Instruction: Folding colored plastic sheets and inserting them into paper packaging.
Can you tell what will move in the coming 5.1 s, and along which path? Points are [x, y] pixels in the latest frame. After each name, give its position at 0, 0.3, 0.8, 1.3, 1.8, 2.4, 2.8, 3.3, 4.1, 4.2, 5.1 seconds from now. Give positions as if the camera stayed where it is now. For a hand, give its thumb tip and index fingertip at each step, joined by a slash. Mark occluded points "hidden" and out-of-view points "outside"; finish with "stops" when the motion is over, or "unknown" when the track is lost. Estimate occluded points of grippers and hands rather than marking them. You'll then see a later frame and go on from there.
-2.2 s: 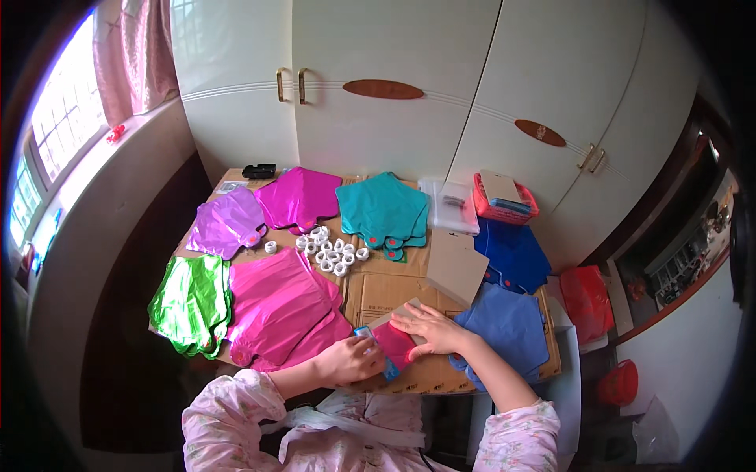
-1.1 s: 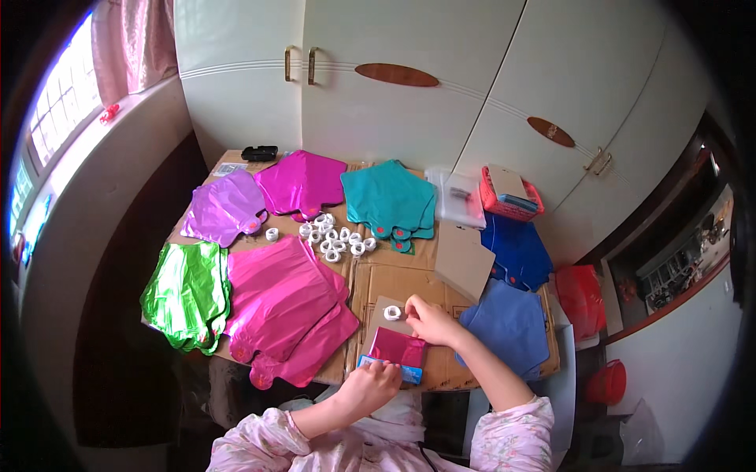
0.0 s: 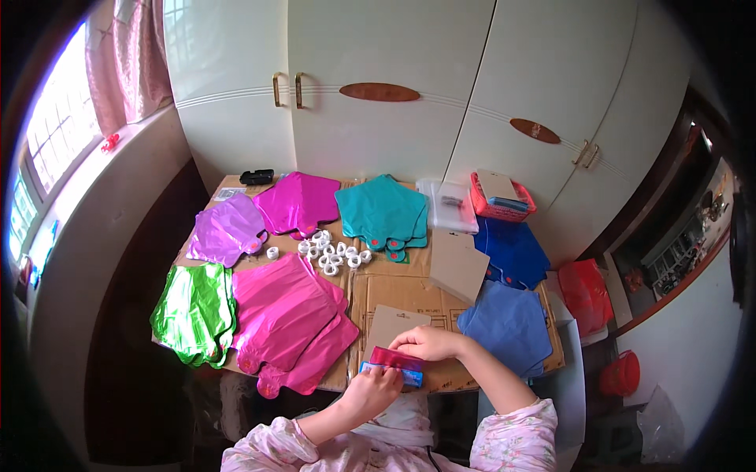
brown backing card with blue label: [396, 335] [395, 335] [387, 335] [399, 339] [398, 340] [398, 339] [405, 372] [342, 353] [373, 348] [375, 345] [392, 332]
folded magenta foil sheet: [397, 359] [389, 357] [399, 353] [399, 354] [398, 356] [399, 355] [401, 384] [326, 359] [377, 363] [378, 360] [393, 340]
clear plastic packaging sleeve: [449, 205] [449, 205] [449, 205] [449, 205] [448, 206] [433, 237] [398, 292] [405, 293] [401, 299] [404, 300] [403, 313]
left hand: [388, 389]/[395, 373] [387, 390]/[394, 373] [394, 384]/[397, 377] [400, 381]/[401, 375] [414, 383]/[405, 357] [400, 377]/[399, 371] [387, 404]/[390, 400] [323, 374]/[318, 366] [370, 384]/[370, 381] [371, 383]/[372, 378] [385, 368]/[386, 359]
right hand: [397, 351]/[392, 351] [397, 363]/[393, 358] [386, 336]/[393, 320] [424, 247]/[419, 232] [458, 231]/[455, 231] [431, 267]/[432, 263] [393, 326]/[398, 318] [411, 323]/[411, 317] [395, 329]/[394, 327] [395, 332]/[394, 331] [425, 344]/[416, 326]

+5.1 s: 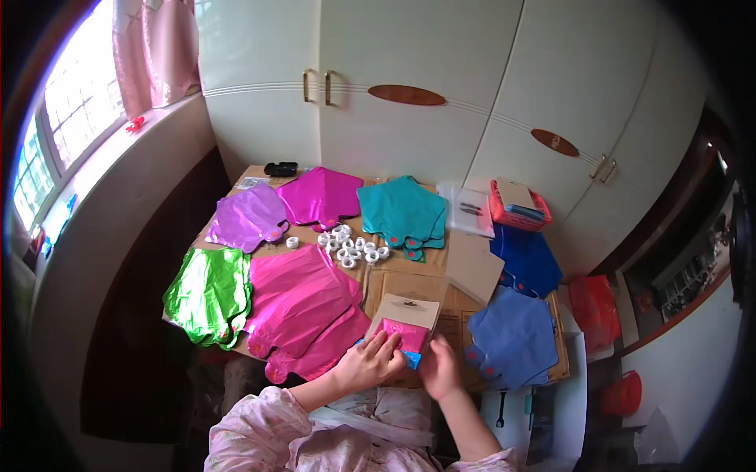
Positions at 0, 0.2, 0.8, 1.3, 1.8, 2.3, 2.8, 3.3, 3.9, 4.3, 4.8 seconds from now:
brown backing card with blue label: [402, 327] [409, 325] [423, 315] [408, 334] [408, 338] [411, 343] [402, 332] [404, 330] [402, 329] [403, 324] [393, 315]
folded magenta foil sheet: [402, 335] [407, 335] [420, 331] [406, 343] [407, 347] [411, 351] [402, 339] [405, 336] [403, 337] [405, 333] [395, 328]
clear plastic packaging sleeve: [413, 309] [420, 306] [428, 302] [413, 314] [413, 319] [417, 324] [405, 311] [407, 308] [401, 312] [402, 311] [393, 311]
left hand: [392, 362]/[393, 353] [402, 370]/[397, 357] [398, 364]/[400, 341] [378, 352]/[374, 350] [378, 356]/[374, 355] [384, 359]/[382, 358] [377, 353]/[373, 351] [378, 352]/[376, 352] [376, 355]/[381, 349] [377, 353]/[383, 348] [378, 354]/[375, 348]
right hand: [432, 342]/[425, 323] [418, 357]/[412, 337] [432, 357]/[427, 347] [421, 368]/[413, 352] [442, 346]/[439, 337] [444, 343]/[447, 335] [423, 372]/[415, 357] [426, 359]/[420, 360] [423, 360]/[419, 352] [424, 355]/[420, 350] [415, 359]/[415, 355]

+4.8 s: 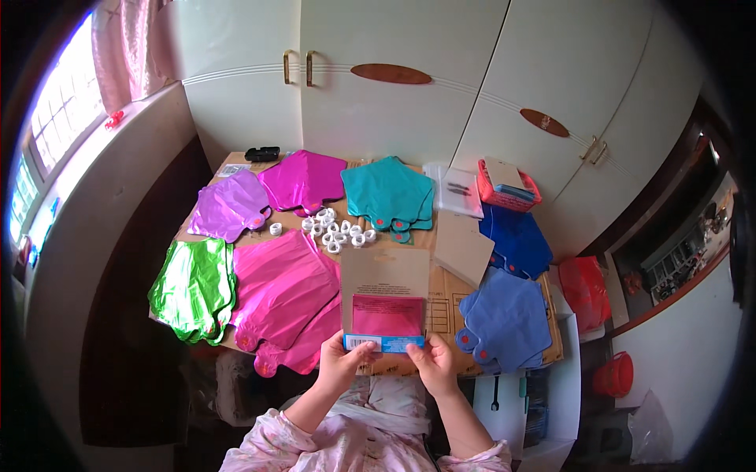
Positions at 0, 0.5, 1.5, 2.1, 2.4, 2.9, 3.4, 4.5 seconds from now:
brown backing card with blue label: [385, 301] [391, 297] [396, 351] [404, 327] [399, 320] [395, 320] [395, 319] [402, 307]
folded magenta foil sheet: [387, 315] [390, 312] [376, 358] [396, 334] [395, 324] [393, 324] [394, 322] [402, 314]
clear plastic packaging sleeve: [385, 297] [391, 296] [398, 350] [404, 327] [399, 320] [395, 320] [395, 319] [402, 305]
left hand: [371, 343]/[367, 336] [371, 346]/[373, 345] [347, 363]/[354, 357] [358, 353]/[346, 329] [378, 356]/[378, 334] [386, 356]/[379, 338] [381, 358]/[386, 337] [393, 350]/[398, 332]
right hand: [409, 346]/[409, 342] [402, 349]/[409, 342] [451, 342]/[447, 339] [440, 316]/[442, 314] [428, 305]/[429, 296] [415, 322]/[397, 300] [421, 333]/[407, 312] [432, 246]/[431, 248]

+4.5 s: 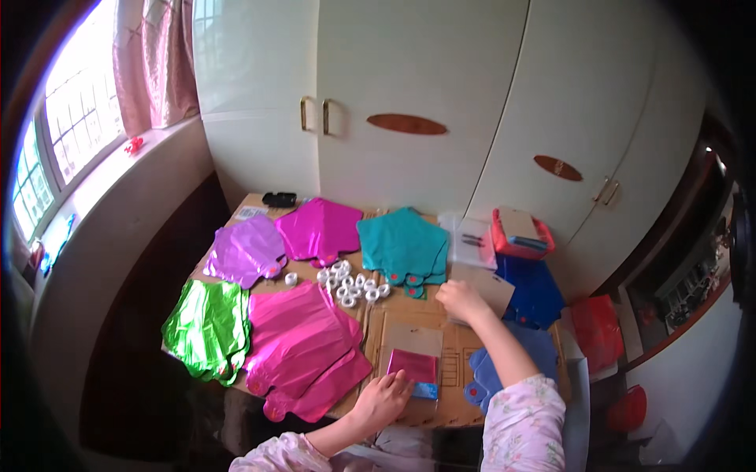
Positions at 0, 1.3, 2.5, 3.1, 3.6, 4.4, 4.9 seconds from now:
brown backing card with blue label: [412, 360] [408, 361] [409, 359] [407, 358] [407, 360] [399, 380] [398, 384]
folded magenta foil sheet: [412, 366] [410, 367] [409, 366] [408, 365] [407, 366] [400, 387] [398, 391]
clear plastic packaging sleeve: [412, 358] [408, 361] [409, 359] [407, 358] [407, 360] [399, 380] [398, 384]
thin clear straw: hidden [422, 403] [436, 359] [435, 359] [435, 361] [428, 379] [426, 382]
left hand: [401, 400]/[407, 383] [392, 395]/[394, 388] [392, 399]/[395, 388] [396, 402]/[399, 390] [421, 413]/[422, 407] [338, 419]/[331, 412] [365, 422]/[363, 421]
right hand: [444, 298]/[444, 300] [418, 442]/[417, 441] [428, 402]/[426, 388] [434, 396]/[426, 387] [441, 398]/[426, 388] [423, 432]/[422, 410] [420, 427]/[425, 415]

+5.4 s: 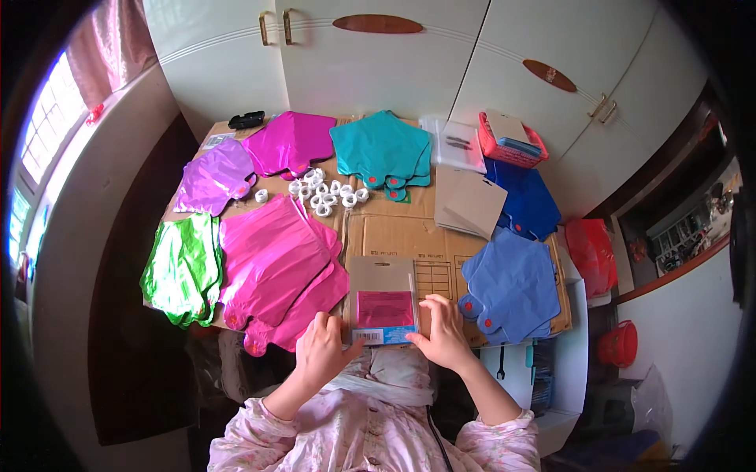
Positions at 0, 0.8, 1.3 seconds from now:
brown backing card with blue label: [383, 300] [480, 338] [591, 384]
folded magenta foil sheet: [385, 308] [469, 350] [584, 385]
clear plastic packaging sleeve: [383, 300] [480, 338] [591, 384]
thin clear straw: [415, 297] [505, 357] hidden
left hand: [355, 338]/[340, 329] [431, 348]/[432, 347] [557, 378]/[559, 375]
right hand: [409, 335]/[424, 303] [481, 381]/[466, 381] [525, 360]/[531, 352]

